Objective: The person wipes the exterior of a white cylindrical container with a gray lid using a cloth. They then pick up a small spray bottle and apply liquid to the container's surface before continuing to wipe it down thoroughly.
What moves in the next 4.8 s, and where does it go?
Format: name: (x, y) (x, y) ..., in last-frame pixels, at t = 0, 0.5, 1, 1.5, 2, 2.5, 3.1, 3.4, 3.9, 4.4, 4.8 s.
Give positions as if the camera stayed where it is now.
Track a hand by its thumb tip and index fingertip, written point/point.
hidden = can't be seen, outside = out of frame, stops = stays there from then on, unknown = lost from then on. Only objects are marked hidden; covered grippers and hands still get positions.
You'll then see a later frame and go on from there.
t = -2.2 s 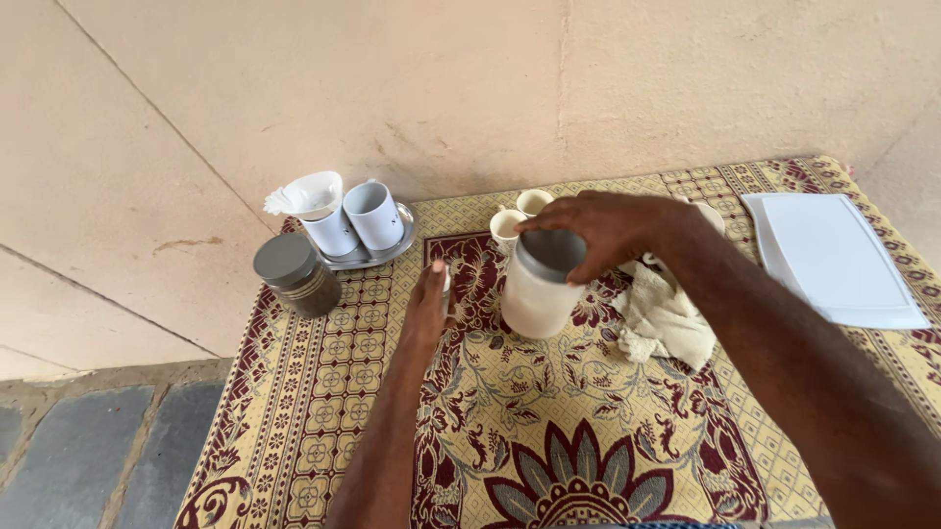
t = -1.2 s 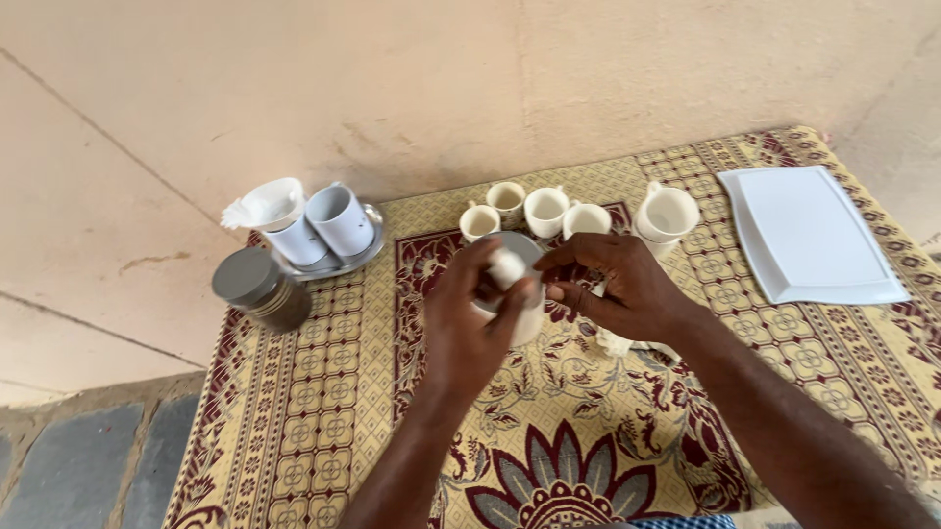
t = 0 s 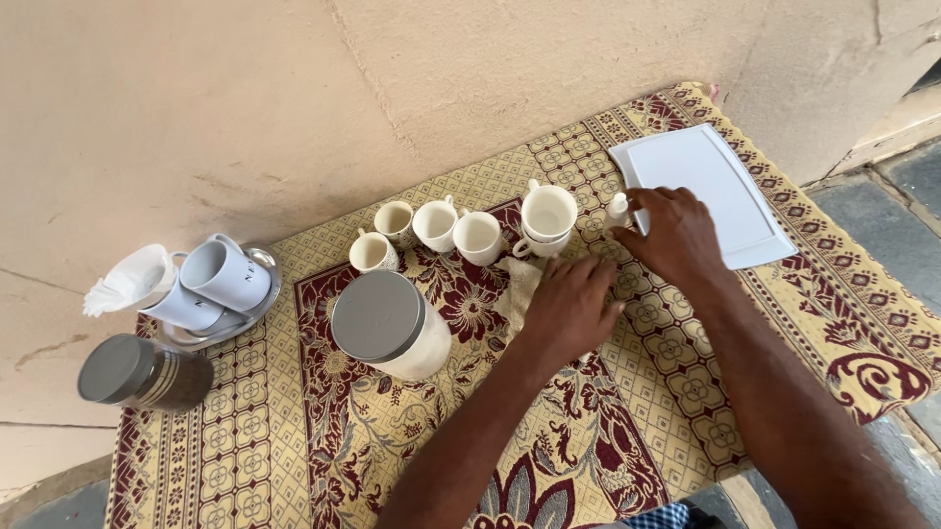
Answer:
white cylindrical container with gray lid: (391, 326) (391, 326) (391, 326) (391, 326) (391, 326) (368, 341) (367, 351) (378, 358) (366, 352) (380, 348) (384, 340)
cream cloth: (526, 298) (565, 345) (545, 386) (458, 407) (307, 378) (343, 349) (339, 354) (300, 348) (320, 373) (351, 328) (357, 391)
left hand: (619, 306)/(609, 263) (560, 309)/(554, 286) (528, 341)/(535, 366) (545, 430)/(511, 355) (376, 392)/(298, 323) (422, 379)/(364, 298) (413, 384)/(364, 298) (416, 381)/(387, 307) (413, 390)/(369, 300) (418, 384)/(366, 298) (428, 369)/(381, 302)
right hand: (612, 234)/(629, 205) (592, 318)/(580, 283) (559, 299)/(569, 314) (531, 335)/(522, 302) (406, 332)/(402, 268) (387, 400)/(368, 345) (401, 334)/(381, 313) (364, 350)/(345, 341) (397, 355)/(365, 367) (417, 300)/(377, 285) (394, 403)/(388, 380)

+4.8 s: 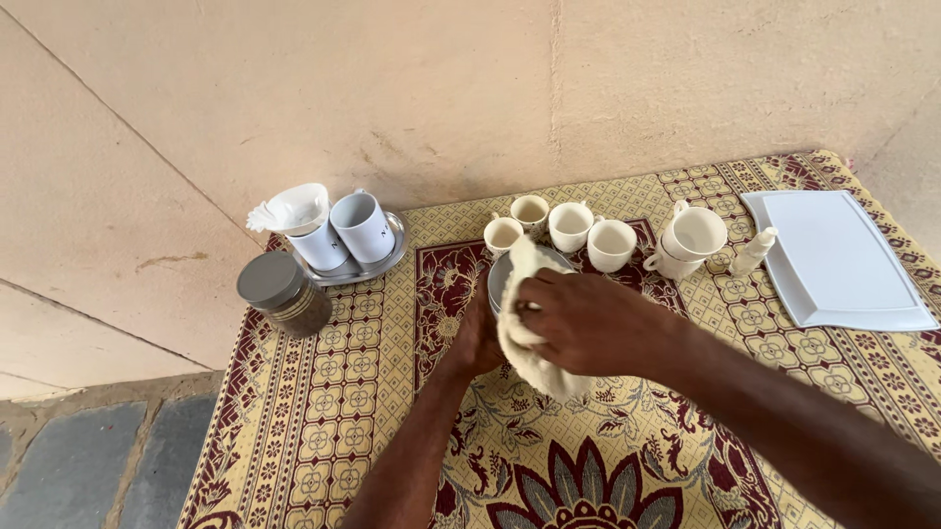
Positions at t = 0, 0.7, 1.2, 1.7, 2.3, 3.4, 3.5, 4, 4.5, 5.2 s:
cream cloth: (532, 323) (568, 295) (553, 193) (551, 270) (501, 242) (550, 249) (561, 255) (531, 318) (520, 299) (574, 291)
right hand: (535, 352)/(530, 331) (585, 298)/(552, 282) (591, 197)/(590, 150) (574, 326)/(548, 307) (516, 249)/(511, 242) (557, 257)/(553, 245) (565, 265)/(566, 261) (534, 336)/(530, 322) (524, 334)/(504, 314) (573, 299)/(552, 294)

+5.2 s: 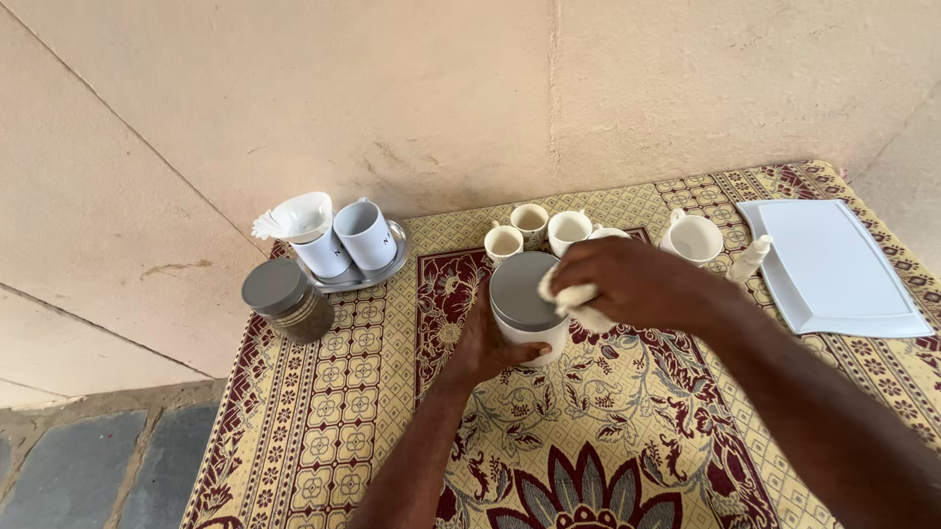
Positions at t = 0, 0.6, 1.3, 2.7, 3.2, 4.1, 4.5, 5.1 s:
white cylindrical container with gray lid: (529, 309) (532, 312) (535, 323) (525, 312) (544, 284) (539, 315) (528, 312) (533, 304)
cream cloth: (573, 298) (530, 268) (511, 328) (544, 287) (526, 273) (526, 278) (546, 297) (590, 372)
left hand: (552, 355)/(512, 269) (552, 354)/(506, 269) (546, 356)/(529, 292) (552, 356)/(511, 271) (534, 347)/(510, 284) (552, 351)/(507, 271) (557, 345)/(502, 271) (503, 382)/(481, 331)
right hand: (572, 306)/(551, 301) (527, 272)/(515, 244) (508, 321)/(480, 306) (545, 326)/(535, 266) (469, 370)/(469, 309) (561, 246)/(537, 256) (569, 310)/(567, 277) (586, 379)/(593, 372)

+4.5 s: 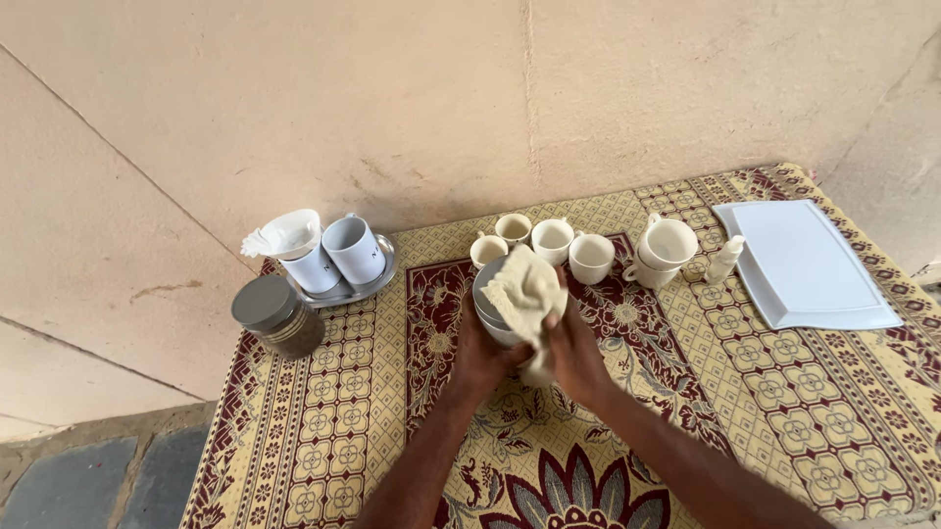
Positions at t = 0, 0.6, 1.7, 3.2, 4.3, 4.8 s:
cream cloth: (526, 300) (571, 370) (481, 295) (480, 261) (478, 373) (496, 323)
left hand: (538, 345)/(483, 277) (487, 383)/(465, 335) (576, 357)/(552, 300) (451, 272)/(480, 279) (451, 307)/(475, 305) (461, 317)/(468, 277)
right hand: (548, 311)/(546, 280) (567, 376)/(574, 370) (505, 318)/(505, 280) (511, 353)/(512, 262) (529, 359)/(522, 262) (518, 358)/(527, 261)

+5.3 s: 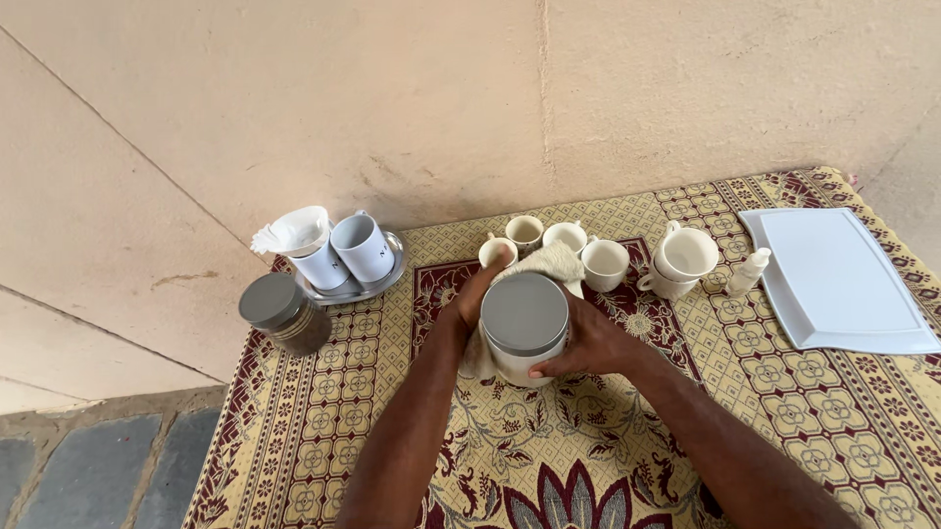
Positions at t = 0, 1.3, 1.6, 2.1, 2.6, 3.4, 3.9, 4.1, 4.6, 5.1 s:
white cylindrical container with gray lid: (525, 328) (533, 328) (531, 330) (519, 320) (512, 313) (513, 325) (516, 329) (517, 320) (527, 325) (518, 332)
cream cloth: (541, 267) (504, 328) (548, 267) (479, 343) (477, 356) (532, 266) (477, 342) (469, 349) (497, 319) (532, 271)
left hand: (500, 250)/(529, 278) (491, 268)/(508, 280) (524, 264)/(534, 277) (467, 332)/(482, 325) (532, 343)/(480, 317) (449, 251)/(499, 258) (446, 308)/(483, 306) (462, 345)/(481, 341) (454, 315)/(448, 271) (451, 249)/(520, 263)
right hand: (534, 381)/(529, 285) (535, 377)/(545, 273) (539, 379)/(535, 279) (545, 353)/(547, 265) (508, 353)/(539, 269) (516, 377)/(526, 277) (542, 368)/(538, 276) (540, 358)/(542, 274) (519, 375)/(535, 272) (521, 381)/(527, 285)

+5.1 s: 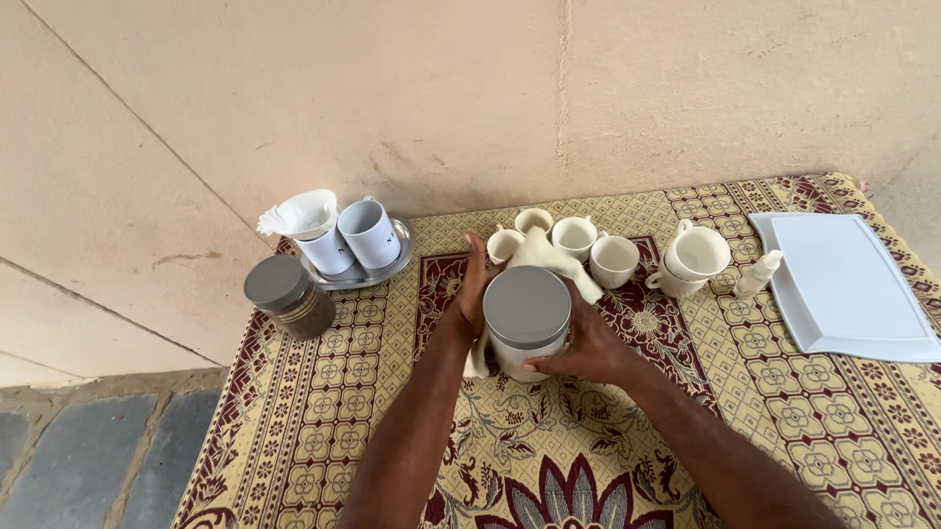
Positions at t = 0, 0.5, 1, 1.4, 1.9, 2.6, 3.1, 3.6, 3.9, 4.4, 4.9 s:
white cylindrical container with gray lid: (526, 322) (525, 321) (524, 306) (528, 316) (527, 312) (544, 302) (540, 299) (531, 304) (535, 306) stops
cream cloth: (543, 262) (481, 313) (479, 332) (523, 254) (500, 264) (500, 322) (509, 257) (485, 347) (487, 310) (501, 266) (542, 258)
left hand: (464, 235)/(530, 254) (444, 306)/(485, 295) (490, 334)/(510, 313) (451, 246)/(500, 248) (461, 264)/(518, 271) (544, 371)/(517, 314) (479, 271)/(500, 270) (463, 248)/(519, 262) (460, 298)/(496, 288) (452, 280)/(485, 264) (466, 245)/(525, 264)
right hand: (528, 371)/(537, 275) (526, 369)/(549, 266) (512, 348)/(554, 265) (526, 359)/(549, 263) (532, 362)/(549, 263) (523, 342)/(570, 257) (526, 344)/(572, 262) (516, 345)/(566, 259) (519, 347)/(562, 256) (529, 357)/(553, 262) (543, 362)/(553, 263)

